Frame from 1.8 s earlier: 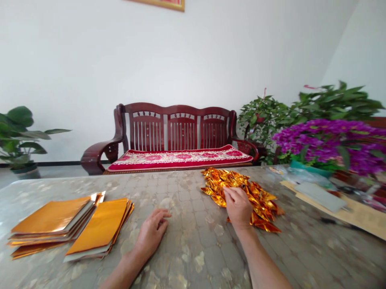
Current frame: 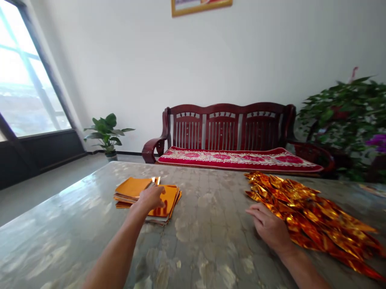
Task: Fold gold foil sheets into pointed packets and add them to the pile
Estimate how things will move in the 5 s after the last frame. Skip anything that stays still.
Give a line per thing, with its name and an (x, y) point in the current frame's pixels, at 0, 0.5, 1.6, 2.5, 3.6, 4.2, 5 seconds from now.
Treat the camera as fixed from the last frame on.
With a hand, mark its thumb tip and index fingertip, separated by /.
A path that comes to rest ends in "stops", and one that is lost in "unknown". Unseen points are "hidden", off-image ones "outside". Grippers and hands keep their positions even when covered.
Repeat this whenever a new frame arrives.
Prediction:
gold foil sheet with white backing: (164, 199) (166, 197) (235, 215) (224, 214) stops
left hand: (161, 205)/(164, 195) (161, 201)/(162, 203) (212, 212)/(212, 191) (215, 223)/(218, 229) (208, 221)/(205, 225) stops
right hand: (256, 213)/(245, 211) (255, 215)/(246, 213) (248, 215)/(238, 208) (237, 228)/(238, 234) (232, 223)/(236, 230) (234, 225)/(237, 231) (236, 226)/(238, 231)

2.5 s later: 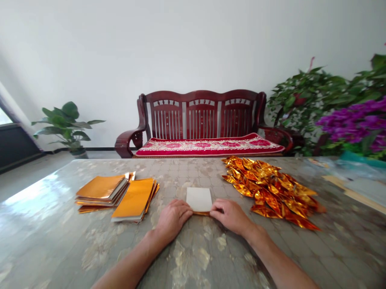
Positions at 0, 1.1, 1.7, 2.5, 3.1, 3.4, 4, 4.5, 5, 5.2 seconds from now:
left hand: (192, 210)/(195, 215) (186, 209)/(183, 213) (188, 209)/(183, 213) (188, 210)/(184, 214) (188, 211)/(184, 213) (188, 210)/(185, 210) (188, 214)/(199, 214) (176, 224)/(195, 215) (186, 219)/(194, 219) (187, 219)/(194, 218)
right hand: (212, 211)/(213, 216) (208, 207)/(212, 213) (210, 209)/(213, 213) (212, 210)/(214, 213) (212, 210)/(215, 211) (212, 211)/(214, 208) (213, 211)/(213, 209) stops

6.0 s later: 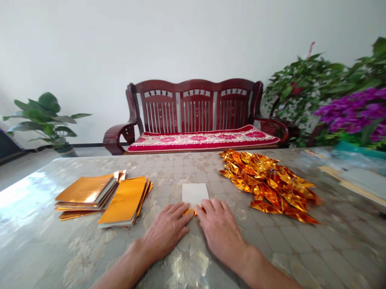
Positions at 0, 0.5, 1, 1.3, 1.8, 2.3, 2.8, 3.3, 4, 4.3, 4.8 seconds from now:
gold foil sheet with white backing: (195, 197) (196, 197) (192, 195) (190, 194) (190, 193) (189, 194) (189, 194) (182, 205) (188, 232) (186, 232) (198, 191)
left hand: (186, 228)/(197, 213) (189, 227)/(194, 211) (189, 225)/(193, 209) (188, 223)/(192, 207) (186, 220)/(192, 209) (190, 222)/(194, 209) (186, 224)/(187, 206) (198, 233)/(198, 224) (185, 209)/(187, 195) (185, 205)/(186, 206) (183, 202)/(188, 203)
right hand: (203, 219)/(197, 210) (192, 237)/(194, 214) (194, 232)/(196, 208) (188, 237)/(193, 209) (188, 236)/(192, 208) (191, 227)/(195, 206) (201, 216)/(202, 203) (204, 200)/(205, 197) (195, 212)/(192, 209) (195, 213)/(193, 211) (208, 203)/(202, 204)

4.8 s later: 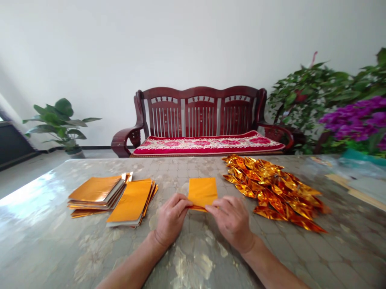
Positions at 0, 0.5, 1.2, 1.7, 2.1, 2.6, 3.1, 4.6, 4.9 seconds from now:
gold foil sheet with white backing: (203, 194) (199, 200) (199, 200) (198, 200) (198, 200) (198, 200) (198, 200) (194, 200) (192, 208)
left hand: (188, 204)/(193, 206) (192, 211)/(192, 216) (190, 206)/(186, 215) (189, 207)/(184, 213) (189, 207)/(184, 213) (189, 208)/(185, 213) (189, 208)/(187, 206) (189, 227)/(193, 224) (199, 233)/(203, 231)
right hand: (212, 207)/(207, 207) (207, 213)/(205, 213) (210, 206)/(206, 207) (211, 207)/(208, 209) (211, 207)/(208, 207) (211, 207)/(208, 209) (210, 207)/(209, 209) (222, 213)/(217, 218) (210, 205)/(211, 203)

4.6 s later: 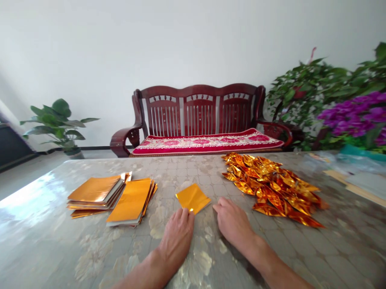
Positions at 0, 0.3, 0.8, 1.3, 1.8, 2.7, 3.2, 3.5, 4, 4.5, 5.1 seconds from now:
gold foil sheet with white backing: (193, 198) (191, 206) (190, 208) (193, 231) (193, 228) (200, 200) (199, 201) (199, 200) stops
left hand: (188, 224)/(193, 221) (198, 231)/(202, 229) (197, 221)/(206, 224) (187, 209)/(188, 196) (188, 206)/(187, 209) (193, 208)/(193, 214) (189, 203)/(187, 210) (189, 203)/(186, 209) (188, 203)/(184, 209) (189, 203)/(190, 196) (196, 217)/(199, 214)
right hand: (221, 210)/(217, 215) (209, 202)/(210, 200) (205, 209)/(203, 203) (200, 214)/(198, 211) (202, 212)/(200, 212) (208, 210)/(206, 212) (208, 204)/(208, 209) (209, 204)/(208, 205) (208, 203)/(209, 205) (208, 203)/(209, 203) (204, 211)/(200, 210)

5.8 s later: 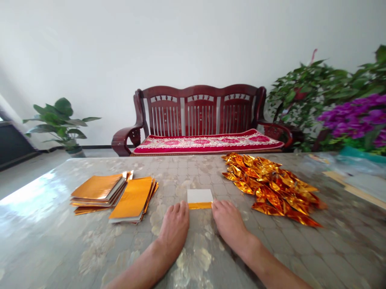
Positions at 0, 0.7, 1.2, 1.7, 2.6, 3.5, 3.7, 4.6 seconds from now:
gold foil sheet with white backing: (200, 198) (194, 194) (196, 196) (198, 205) (200, 197) (201, 206) (205, 210) (205, 203)
left hand: (182, 216)/(189, 210) (188, 209)/(194, 196) (187, 204)/(193, 198) (184, 202)/(191, 196) (204, 222)/(208, 219) (197, 214)/(198, 215) (199, 216)/(199, 215) (197, 206)/(196, 210)
right hand: (217, 211)/(212, 210) (220, 205)/(207, 194) (221, 206)/(207, 189) (210, 213)/(196, 211) (205, 209)/(203, 214) (208, 214)/(199, 207) (216, 220)/(208, 216) (215, 199)/(214, 205)

